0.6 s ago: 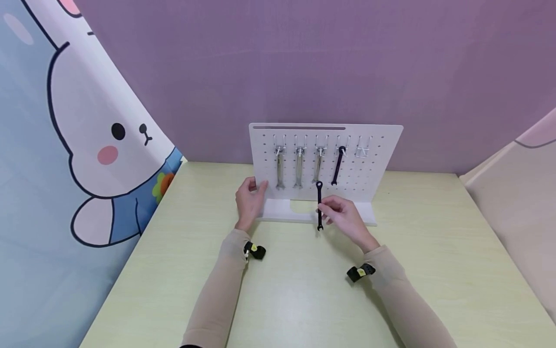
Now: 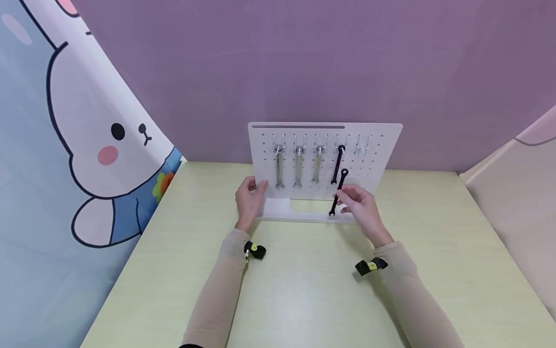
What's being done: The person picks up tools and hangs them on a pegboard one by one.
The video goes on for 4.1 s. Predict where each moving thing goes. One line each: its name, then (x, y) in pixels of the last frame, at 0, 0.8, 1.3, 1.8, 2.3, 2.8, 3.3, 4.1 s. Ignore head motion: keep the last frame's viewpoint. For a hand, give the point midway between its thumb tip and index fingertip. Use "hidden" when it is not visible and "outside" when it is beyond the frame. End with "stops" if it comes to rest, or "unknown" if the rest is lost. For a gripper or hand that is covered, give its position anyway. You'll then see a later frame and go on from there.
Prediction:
black combination wrench: (339, 192) (357, 180) (359, 177) (358, 176) (358, 175) (357, 172) stops
right hand: (337, 191) (355, 178) (357, 175) (356, 173) (356, 171) (355, 169) stops

